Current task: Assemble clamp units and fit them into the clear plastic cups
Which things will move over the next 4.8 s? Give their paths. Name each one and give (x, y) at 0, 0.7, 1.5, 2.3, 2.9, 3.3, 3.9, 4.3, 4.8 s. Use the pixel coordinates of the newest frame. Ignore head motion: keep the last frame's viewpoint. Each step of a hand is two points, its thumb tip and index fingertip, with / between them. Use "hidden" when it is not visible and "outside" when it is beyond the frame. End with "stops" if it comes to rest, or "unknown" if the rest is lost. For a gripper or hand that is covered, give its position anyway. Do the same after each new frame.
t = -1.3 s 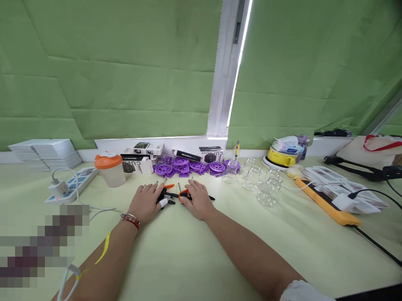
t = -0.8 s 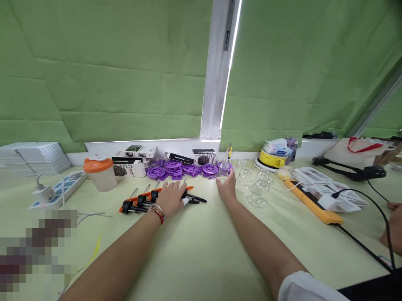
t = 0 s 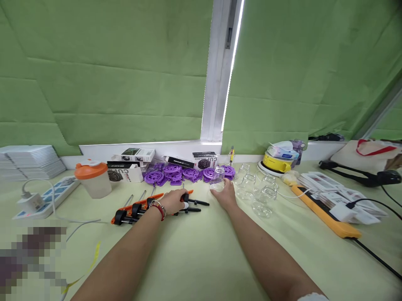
black and orange clamp: (190, 200) (166, 184) (168, 186) (163, 203) (187, 206) (182, 201) (173, 204) (177, 212) (178, 208)
clear plastic cup: (217, 180) (206, 184) (207, 187) (202, 200) (210, 198) (207, 197) (192, 205) stops
left hand: (185, 205)/(187, 199) (165, 190)/(164, 180) (164, 186)/(166, 181) (164, 208)/(160, 201) (185, 215)/(180, 207) (181, 207)/(178, 201) (173, 210)/(166, 196) (176, 217)/(170, 201) (175, 211)/(178, 203)
right hand: (213, 189)/(223, 178) (206, 195)/(211, 176) (215, 180)/(215, 178) (212, 187)/(208, 190) (221, 183)/(215, 187) (215, 184)/(213, 187) (202, 189)/(200, 192) (205, 196)/(200, 199) (203, 197)/(201, 197)

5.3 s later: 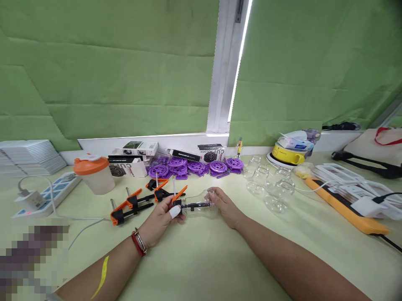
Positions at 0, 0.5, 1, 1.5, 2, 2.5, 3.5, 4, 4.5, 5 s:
right hand: (212, 193)/(208, 193) (213, 217)/(208, 191) (213, 200)/(207, 194) (214, 213)/(208, 189) (215, 196)/(208, 189) (214, 201)/(206, 198) (214, 209)/(208, 185) (214, 204)/(208, 185) stops

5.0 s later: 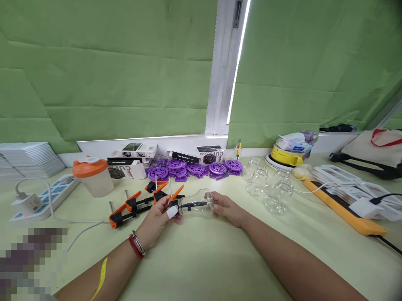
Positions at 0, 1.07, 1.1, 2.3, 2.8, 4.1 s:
left hand: (179, 207)/(180, 199) (179, 207)/(180, 200) (178, 207)/(179, 200) (178, 208)/(179, 200) (179, 208)/(179, 199) (180, 209)/(181, 208)

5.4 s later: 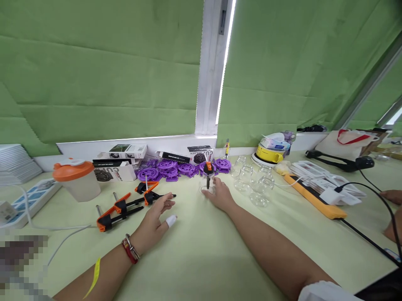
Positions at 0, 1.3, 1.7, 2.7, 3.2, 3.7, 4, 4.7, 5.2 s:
black and orange clamp: (154, 196) (156, 199) (157, 201) (155, 191) (167, 199) (171, 202) stops
clear plastic cup: (261, 192) (261, 192) (259, 191) (197, 187) (186, 199) (188, 200) (189, 200) (189, 204) (187, 201)
left hand: (173, 216)/(173, 194) (154, 209)/(160, 196) (153, 209)/(157, 192) (155, 196)/(151, 183) (168, 207)/(167, 191) (172, 212)/(170, 195) stops
right hand: (203, 192)/(210, 179) (245, 189)/(270, 175) (249, 195)/(269, 186) (202, 198)/(204, 180) (200, 206)/(192, 189) (196, 212)/(189, 193) (198, 212)/(194, 189) (198, 198)/(194, 191) (198, 211)/(194, 189)

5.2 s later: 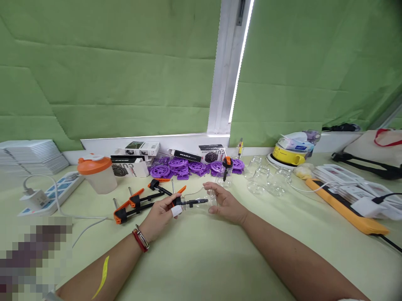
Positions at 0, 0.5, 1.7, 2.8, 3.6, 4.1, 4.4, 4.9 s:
right hand: (210, 211)/(205, 189) (210, 205)/(208, 186) (213, 194)/(204, 192) (213, 190)/(204, 191) (211, 194)/(204, 185) (211, 196)/(203, 187) stops

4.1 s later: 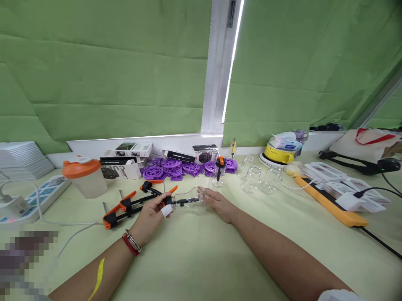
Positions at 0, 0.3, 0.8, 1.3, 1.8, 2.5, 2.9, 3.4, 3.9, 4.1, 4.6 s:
black and orange clamp: (175, 201) (174, 200) (174, 200) (175, 201) (174, 200) (174, 201) (175, 202) (176, 203) (182, 188) (194, 176) (200, 169)
clear plastic cup: (191, 200) (191, 199) (190, 200) (191, 200) (191, 199) (190, 200) (191, 202) (193, 202) (193, 197) (196, 191) (199, 182)
left hand: (173, 206)/(173, 194) (172, 206)/(173, 194) (172, 205)/(172, 193) (173, 207)/(173, 194) (173, 205)/(172, 194) (173, 206)/(172, 194) (173, 208)/(173, 196) (173, 210)/(174, 197) (167, 205)/(162, 183) (147, 198)/(150, 182) (158, 206)/(162, 195)
right hand: (204, 197)/(197, 188) (203, 202)/(198, 186) (204, 199)/(198, 186) (203, 197)/(198, 192) (203, 202)/(198, 184) (203, 202)/(198, 186) (202, 196)/(197, 195) (203, 192)/(197, 194) (195, 208)/(197, 184) (194, 197)/(202, 181) (196, 188)/(205, 176)

